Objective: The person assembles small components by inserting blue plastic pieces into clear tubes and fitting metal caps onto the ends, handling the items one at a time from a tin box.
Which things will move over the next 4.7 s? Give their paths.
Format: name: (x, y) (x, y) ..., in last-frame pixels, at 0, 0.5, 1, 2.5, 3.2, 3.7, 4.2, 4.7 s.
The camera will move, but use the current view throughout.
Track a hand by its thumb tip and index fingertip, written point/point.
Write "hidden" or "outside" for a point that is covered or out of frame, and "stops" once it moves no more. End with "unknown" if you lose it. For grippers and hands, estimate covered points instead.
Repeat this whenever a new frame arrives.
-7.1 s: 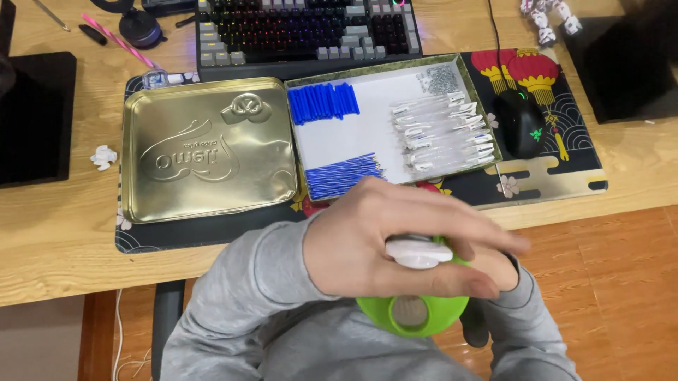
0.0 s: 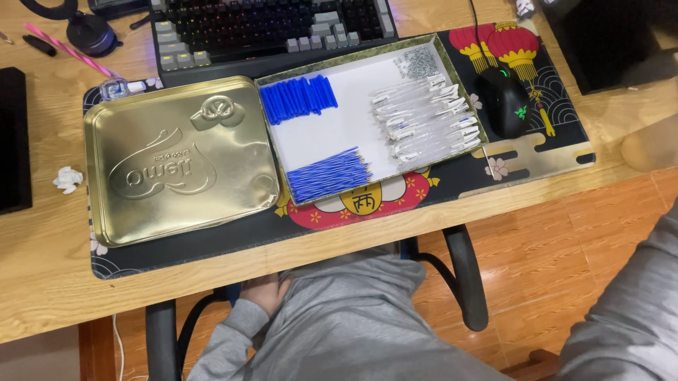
clear pen barrel with white clip: hidden hidden hidden (392, 148) (320, 153) (312, 160) (312, 172) (287, 171)
small metal spring: hidden hidden hidden hidden hidden hidden (389, 62) (365, 106)

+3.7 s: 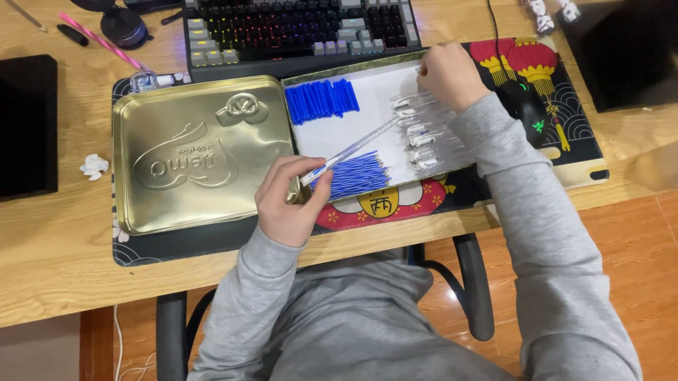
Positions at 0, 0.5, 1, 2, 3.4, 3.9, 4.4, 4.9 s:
clear pen barrel with white clip: (350, 151) (350, 163) (328, 160) (331, 177) (307, 167) (308, 176) (307, 184) (310, 184)
small metal spring: hidden (421, 63) (399, 103) hidden hidden hidden hidden hidden
thin blue ink refill: hidden hidden hidden hidden hidden (339, 177) (363, 152) (365, 145)
left hand: (327, 171)/(321, 163) (332, 180)/(321, 170) (326, 184)/(305, 185) (336, 174)/(333, 168) (316, 165)/(315, 156) (324, 172)/(316, 174) (328, 172)/(330, 154) (327, 175)/(328, 169)
right hand: (430, 75)/(435, 84) (427, 68)/(427, 66) (410, 105)/(400, 98) (343, 174)/(346, 166) (353, 159)/(349, 159) (339, 180)/(330, 173) (364, 153)/(359, 127) (384, 127)/(393, 111)

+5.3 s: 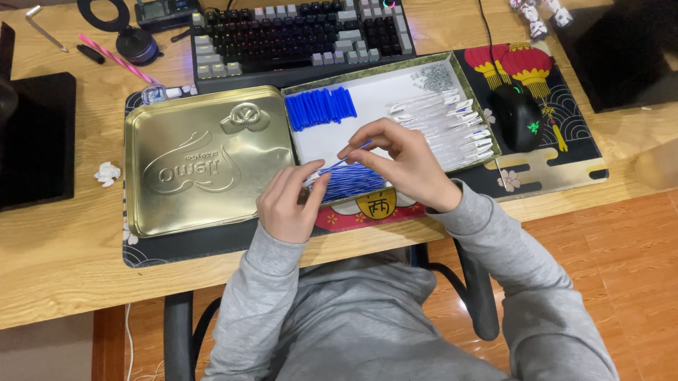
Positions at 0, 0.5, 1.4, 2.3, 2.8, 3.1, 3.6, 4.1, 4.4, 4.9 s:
clear pen barrel with white clip: (310, 180) (291, 174) (289, 177) (301, 180) (300, 178) (299, 178) (304, 178) (296, 185) (282, 188) (190, 177)
blue plastic pen plunger: hidden hidden (356, 106) (326, 157) (325, 163) (324, 162) (327, 165) (275, 166) (245, 167) (197, 168)
left hand: (326, 173)/(324, 163) (306, 166)/(305, 153) (311, 167)/(310, 155) (323, 171)/(320, 161) (320, 170)/(319, 161) (319, 169)/(319, 160) (323, 171)/(323, 162) (325, 175)/(327, 167) (320, 174)/(322, 166) (202, 180)/(196, 160)
right hand: (352, 155)/(348, 137) (362, 136)/(345, 112) (375, 113)/(367, 111) (340, 158)/(337, 139) (334, 165)/(332, 152) (340, 157)/(336, 150) (340, 162)/(336, 154) (333, 175)/(327, 168) (332, 190)/(323, 161) (378, 154)/(365, 123)

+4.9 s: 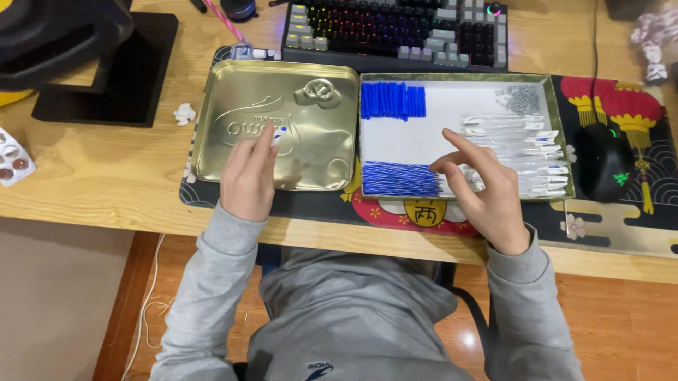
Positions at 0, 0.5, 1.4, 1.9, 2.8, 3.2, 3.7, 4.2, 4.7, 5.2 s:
clear pen barrel with white clip: (270, 138) (255, 127) (213, 93) (214, 93) (217, 108) stops
blue plastic pen plunger: (279, 131) (272, 113) (213, 78) (216, 79) (224, 78) stops
clear pen barrel with white clip: hidden hidden hidden hidden (499, 113) (454, 123) (433, 112) (382, 125) (405, 150) (404, 158)
small metal spring: hidden hidden hidden hidden hidden hidden hidden (498, 102) (430, 148) hidden
left hand: (271, 144)/(271, 124) (266, 132)/(257, 121) (226, 105)/(222, 104) (238, 106)/(234, 97) (377, 153)/(385, 146) (419, 149)/(424, 122) (403, 139)/(402, 122) (387, 130)/(383, 119) (409, 155)/(412, 147) (410, 160)/(414, 151)
right hand: (446, 164)/(444, 129) (448, 164)/(443, 131) (475, 151)/(464, 136) (554, 134)/(545, 129) (508, 109)/(506, 116) (452, 126)/(451, 128) (512, 102)/(509, 114) (494, 107)/(496, 108) (436, 147)/(431, 140) (432, 157)/(427, 134)

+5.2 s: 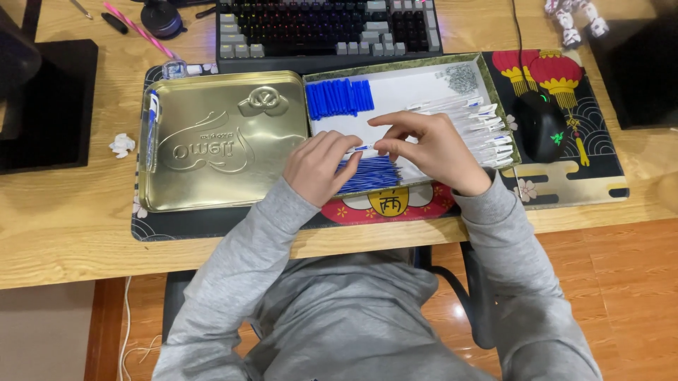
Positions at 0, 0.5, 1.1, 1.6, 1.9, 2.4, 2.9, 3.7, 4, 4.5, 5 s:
clear pen barrel with white clip: (352, 150) (349, 135) (348, 134) (340, 128) (340, 129) (338, 138) stops
thin blue ink refill: hidden hidden (363, 160) (397, 88) (396, 102) (412, 99) (365, 121) hidden hidden hidden hidden
blue plastic pen plunger: hidden hidden hidden hidden hidden hidden hidden (387, 111) (380, 128) (377, 102) (368, 110)
left hand: (359, 151)/(360, 142) (353, 141)/(353, 126) (352, 139)/(351, 127) (343, 137)/(339, 126) (343, 137)/(340, 126) (344, 141)/(343, 132) (347, 140)/(344, 131) (343, 137)/(337, 131) stops
right hand: (378, 146)/(369, 123) (364, 158)/(363, 145) (371, 150)/(366, 145) (398, 107)/(396, 62) (389, 113)/(396, 65) (404, 100)/(403, 87) (366, 136)/(362, 106) (395, 124)/(390, 120) (389, 128)/(386, 123) (376, 99)/(381, 83) (372, 104)/(380, 94)

